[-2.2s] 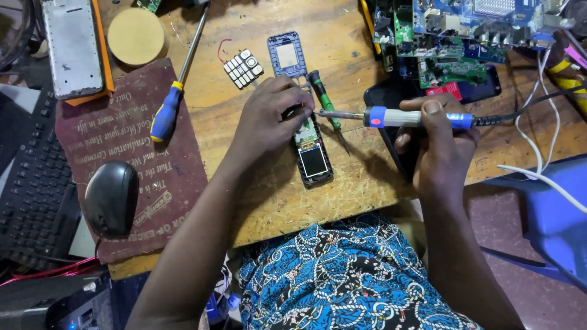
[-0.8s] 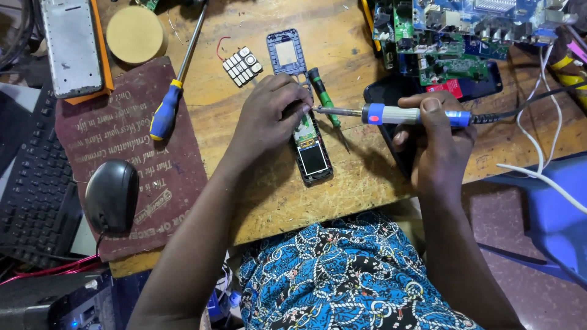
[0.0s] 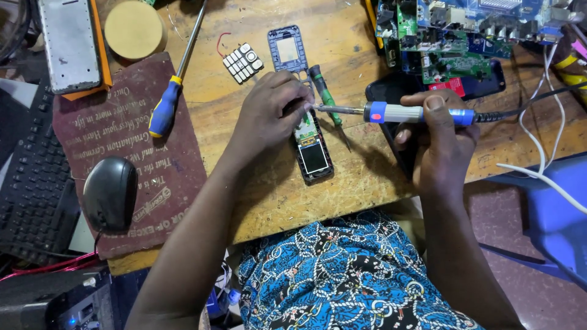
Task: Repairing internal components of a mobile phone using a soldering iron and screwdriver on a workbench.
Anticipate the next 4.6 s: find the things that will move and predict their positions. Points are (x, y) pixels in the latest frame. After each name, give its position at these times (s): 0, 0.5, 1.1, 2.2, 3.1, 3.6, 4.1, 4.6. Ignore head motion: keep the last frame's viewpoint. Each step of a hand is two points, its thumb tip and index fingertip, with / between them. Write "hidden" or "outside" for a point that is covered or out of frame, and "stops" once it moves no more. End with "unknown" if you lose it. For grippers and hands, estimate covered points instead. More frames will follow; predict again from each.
blue and grey soldering iron: (404, 114) (403, 113) (421, 111) (418, 122) (419, 121) (418, 114) (409, 96) (400, 98)
blue and yellow screwdriver: (175, 82) (175, 82) (175, 82) (195, 67) (200, 89) (204, 95) stops
thin piece of solder wire: hidden hidden hidden hidden hidden (255, 90) (283, 119) (286, 121)
left hand: (312, 105)/(307, 98) (311, 105)/(309, 99) (279, 85)/(287, 78) (173, 39)/(184, 36) (177, 46)/(175, 42) (283, 115)/(284, 116) (300, 119)/(293, 120) (302, 122)/(295, 123)
right hand: (432, 96)/(409, 103) (431, 95)/(409, 103) (458, 111)/(431, 102) (437, 129)/(423, 109) (437, 129)/(425, 111) (437, 113)/(425, 102) (425, 94)/(416, 84) (418, 95)/(407, 85)

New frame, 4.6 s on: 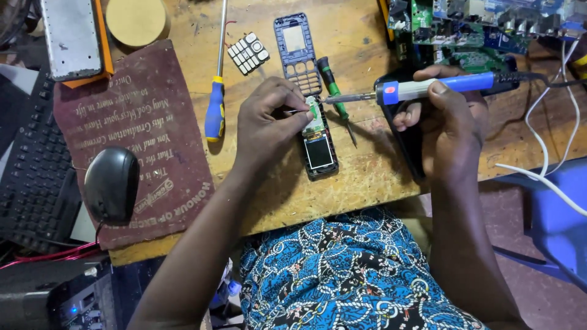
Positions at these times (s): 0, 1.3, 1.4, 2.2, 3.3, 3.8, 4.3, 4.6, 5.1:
blue and grey soldering iron: (414, 90) (425, 91) (425, 91) (438, 92) (414, 83) stops
left hand: (310, 113)/(303, 114) (259, 92)/(256, 87) (272, 93)/(273, 88) (310, 95)/(317, 93) (311, 90)/(313, 90) stops
right hand: (433, 87)/(421, 76) (446, 91)/(435, 80) (444, 91)/(434, 81) (459, 92)/(445, 82) (436, 82)/(424, 73) stops

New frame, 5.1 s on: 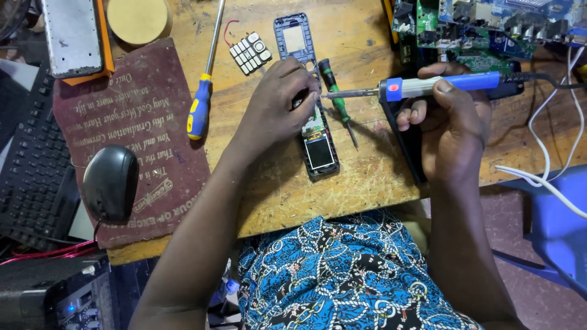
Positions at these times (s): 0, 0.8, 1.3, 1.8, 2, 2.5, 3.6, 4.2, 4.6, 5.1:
left hand: (315, 92)/(314, 91) (317, 92)/(315, 89) (316, 92)/(314, 91) (316, 91)/(314, 91) (316, 92)/(315, 91) (294, 80)/(310, 67) (309, 94)/(305, 95) stops

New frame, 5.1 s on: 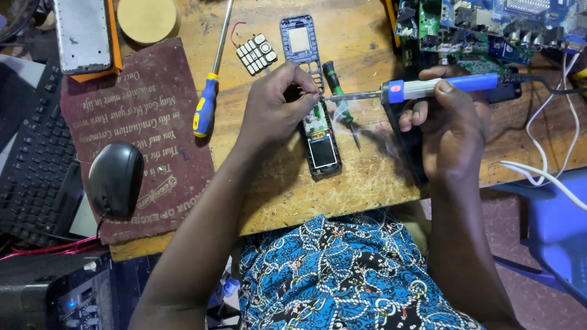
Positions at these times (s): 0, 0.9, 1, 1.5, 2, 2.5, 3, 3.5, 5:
blue and grey soldering iron: (419, 89) (419, 89) (419, 89) (425, 87) (449, 105) (449, 110) (441, 110) (439, 110) (431, 110)
blue and yellow screwdriver: (213, 77) (213, 77) (213, 77) (217, 67) (226, 79) stops
left hand: (314, 94)/(312, 93) (312, 97)/(314, 95) (316, 97)/(314, 95) (270, 99)/(274, 98) (313, 91)/(318, 91) (316, 100)/(320, 95) (318, 94)/(318, 94) (302, 99)/(316, 103) (320, 98)/(323, 96)
right hand: (439, 86)/(424, 78) (440, 85)/(425, 76) (440, 86)/(426, 77) (442, 84)/(451, 76) (460, 112)/(449, 100) (463, 118)/(450, 105) (458, 116)/(445, 104) (458, 116)/(444, 104) (447, 110)/(435, 105)

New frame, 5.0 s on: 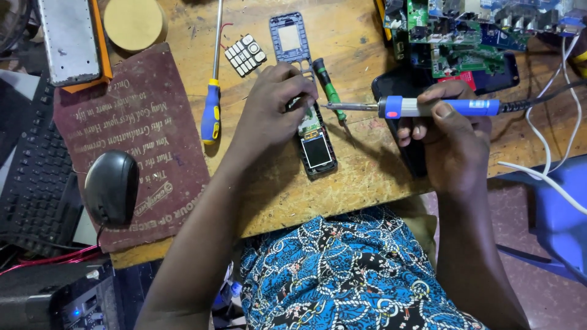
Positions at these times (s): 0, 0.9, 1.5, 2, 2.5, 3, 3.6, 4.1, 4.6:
blue and grey soldering iron: (417, 107) (463, 104) hidden hidden outside stops
white charging cable: (531, 111) (531, 111) (531, 111) (531, 111) (531, 111) (531, 111) outside outside (475, 77)
left hand: (310, 98)/(313, 96) (291, 87)/(300, 84) (293, 100)/(308, 86) (288, 91)/(302, 79) (283, 92)/(296, 77) (301, 89)/(318, 86) (502, 156)/(516, 160) outside (469, 4)/(501, 10)
right hand: (437, 105)/(426, 101) (467, 112)/(454, 95) outside outside outside (562, 156)/(562, 142) outside outside outside

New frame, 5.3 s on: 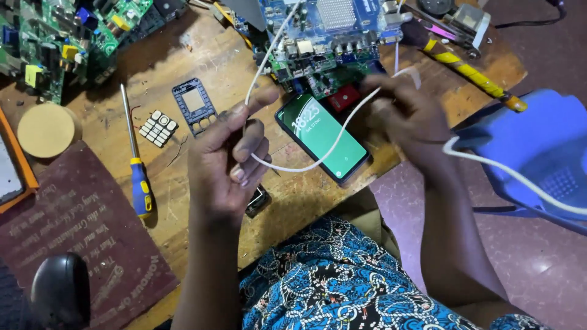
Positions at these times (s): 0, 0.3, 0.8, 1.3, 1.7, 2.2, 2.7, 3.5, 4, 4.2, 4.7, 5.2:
black smartphone with green lock screen: (323, 137) (323, 137) (323, 137) (323, 137) (323, 137) (323, 137) (323, 137) (323, 137) (351, 146) (369, 150) (434, 114) (418, 103)
white charging cable: (293, 170) (350, 143) (271, 203) (318, 217) (322, 210) (311, 220) (305, 226) (305, 227) (314, 226) (325, 226) (340, 196) (331, 158)
dark phone with red battery: (353, 92) (353, 92) (353, 92) (353, 92) (353, 92) (353, 92) (353, 92) (353, 92) (353, 92) (363, 84) (369, 73) (369, 73)
left hand: (247, 114)/(276, 97) (278, 134)/(270, 107) (349, 172)/(355, 164) (303, 136)/(297, 111) (295, 135)/(293, 103) (290, 135)/(292, 103) (292, 135)/(293, 104) (288, 137)/(292, 107) (307, 146)/(314, 130) (317, 151)/(327, 133) (303, 161)/(313, 143) (204, 197)/(212, 181)
right hand: (380, 104)/(368, 87) (427, 154)/(416, 172) (371, 160)/(356, 160) (372, 172)/(374, 163) (369, 171)/(369, 162) (370, 174)/(370, 168) (366, 178)/(372, 179) (362, 175)/(371, 172) (361, 181)/(373, 134) (360, 180)/(370, 124) (419, 136)/(442, 94) (383, 183)/(368, 183)

